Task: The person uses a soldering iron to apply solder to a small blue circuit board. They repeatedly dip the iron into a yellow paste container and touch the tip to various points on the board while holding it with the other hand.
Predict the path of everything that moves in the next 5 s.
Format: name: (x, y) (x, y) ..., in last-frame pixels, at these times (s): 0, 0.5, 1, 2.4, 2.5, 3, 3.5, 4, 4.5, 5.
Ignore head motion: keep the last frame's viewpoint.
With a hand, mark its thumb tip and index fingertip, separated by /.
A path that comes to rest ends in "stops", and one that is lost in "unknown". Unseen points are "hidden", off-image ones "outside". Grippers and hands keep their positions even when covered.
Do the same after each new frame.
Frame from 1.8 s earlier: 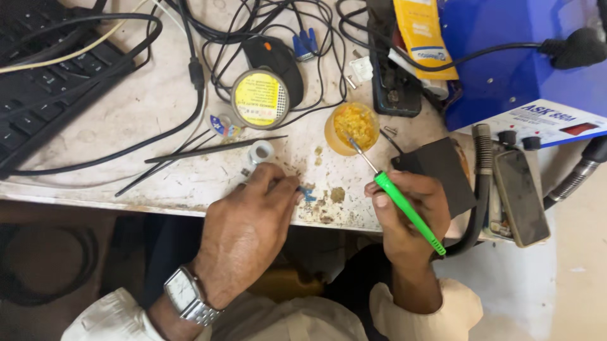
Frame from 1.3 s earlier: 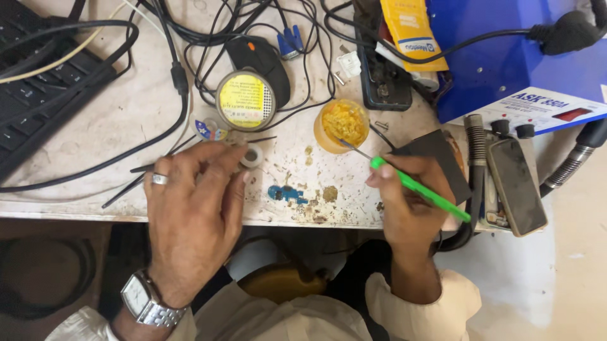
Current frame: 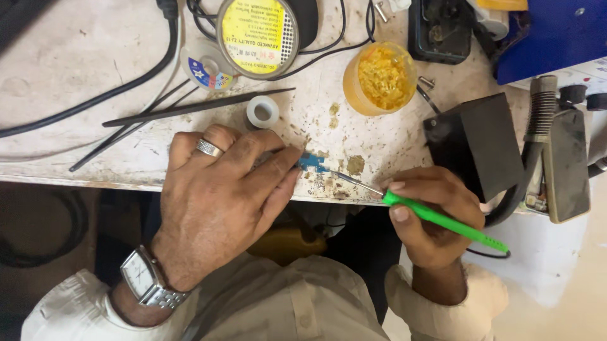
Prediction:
green-handled soldering iron: (417, 208) (405, 221) stops
right hand: (392, 203)/(398, 187) (376, 208)/(380, 191) (372, 204)/(379, 191) stops

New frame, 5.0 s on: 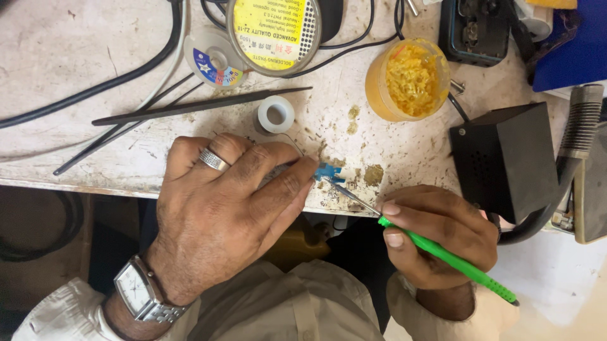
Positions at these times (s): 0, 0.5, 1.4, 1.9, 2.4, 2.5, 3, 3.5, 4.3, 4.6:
green-handled soldering iron: (422, 242) (420, 241) (420, 242) (418, 242) (425, 242) (424, 242) (426, 243) (424, 243) (453, 240) (471, 224)
right hand: (387, 220)/(396, 204) (385, 221)/(393, 204) (386, 222)/(394, 207) (383, 223)/(390, 207) (394, 221)/(400, 207) (392, 221)/(396, 205) (393, 221)/(399, 206) (391, 221)/(396, 207) (432, 231)/(438, 209) (448, 229)/(454, 214)

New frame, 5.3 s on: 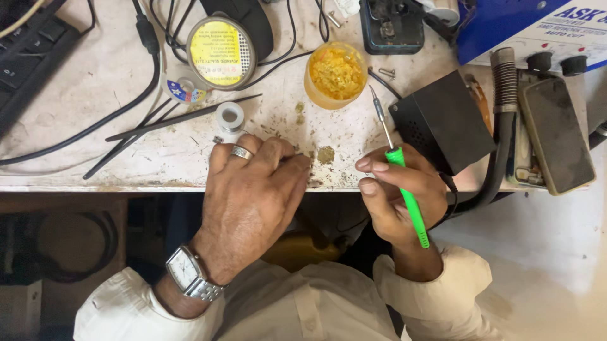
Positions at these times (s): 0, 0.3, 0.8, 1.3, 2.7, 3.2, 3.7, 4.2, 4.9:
green-handled soldering iron: (401, 170) (404, 169) (403, 167) (402, 171) (401, 177) (399, 177) (380, 167) (379, 166) (377, 179)
small blue circuit board: (284, 155) (282, 156) (280, 157) (289, 157) (283, 156) (284, 149) (304, 152) (319, 160) (311, 169)
left hand: (302, 177)/(304, 164) (296, 174)/(297, 161) (239, 151)/(253, 139) (277, 169)/(279, 160) (283, 165)/(282, 147) (283, 155)/(277, 141) (304, 167)/(302, 154) (316, 175)/(316, 155) (309, 181)/(311, 171)
right hand: (362, 179)/(379, 163) (369, 180)/(384, 166) (370, 174)/(386, 163) (366, 181)/(382, 169) (363, 189)/(380, 175) (361, 187)/(379, 173) (331, 172)/(362, 161) (333, 173)/(368, 163) (325, 191)/(364, 180)

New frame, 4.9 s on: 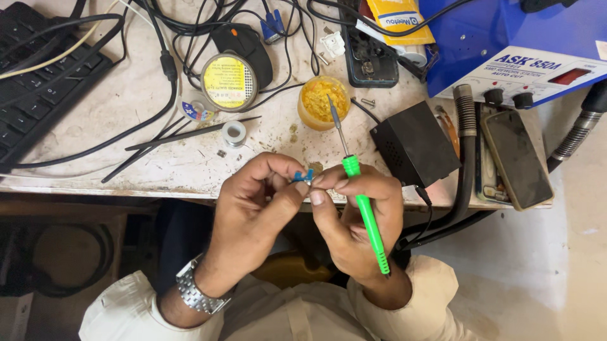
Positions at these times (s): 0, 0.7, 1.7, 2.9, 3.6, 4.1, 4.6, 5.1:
green-handled soldering iron: (358, 184) (341, 184) (347, 176) (369, 185) (365, 193) (365, 193) (368, 190) (370, 187)
small blue circuit board: (303, 176) (288, 207) (287, 187) (271, 153) stops
left hand: (301, 188)/(303, 179) (289, 193)/(289, 170) (298, 195)/(294, 178) (283, 167)/(280, 154) (287, 166)/(284, 152) (286, 167)/(283, 151) (291, 166)/(288, 154) (290, 169)/(288, 155)
right hand: (314, 196)/(347, 183) (312, 196)/(329, 193) (310, 185)/(335, 178) (354, 184)/(369, 170) (345, 188)/(356, 174) (346, 188)/(356, 174) (349, 185)/(359, 172) (350, 181)/(359, 171)

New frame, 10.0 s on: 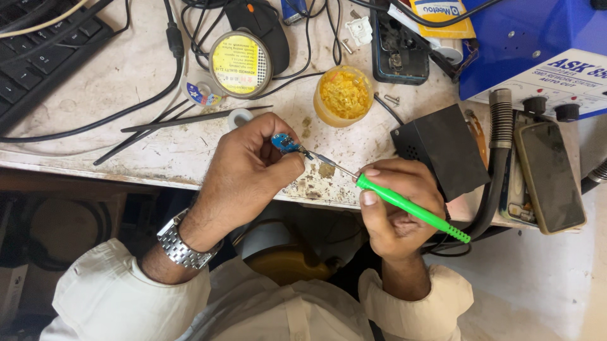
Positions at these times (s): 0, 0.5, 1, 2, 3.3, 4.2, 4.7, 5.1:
green-handled soldering iron: (387, 195) (399, 188) (389, 179) (347, 180) (349, 187) (343, 185) (359, 185) (356, 174)
small blue circuit board: (287, 144) (292, 151) (249, 158) (240, 159) (245, 156) (245, 156) (247, 156) (262, 171)
left hand: (300, 161)/(295, 155) (303, 167)/(293, 161) (265, 168)/(260, 159) (250, 170)/(246, 159) (255, 172)/(251, 157) (257, 171)/(249, 161) (256, 171)/(250, 160) (268, 181)/(264, 168)
right hand: (366, 189)/(373, 175) (379, 179)/(386, 167) (363, 170)/(368, 165) (323, 176)/(326, 166) (325, 186)/(329, 171) (319, 183)/(320, 170) (336, 181)/(340, 167) (332, 174)/(333, 168)

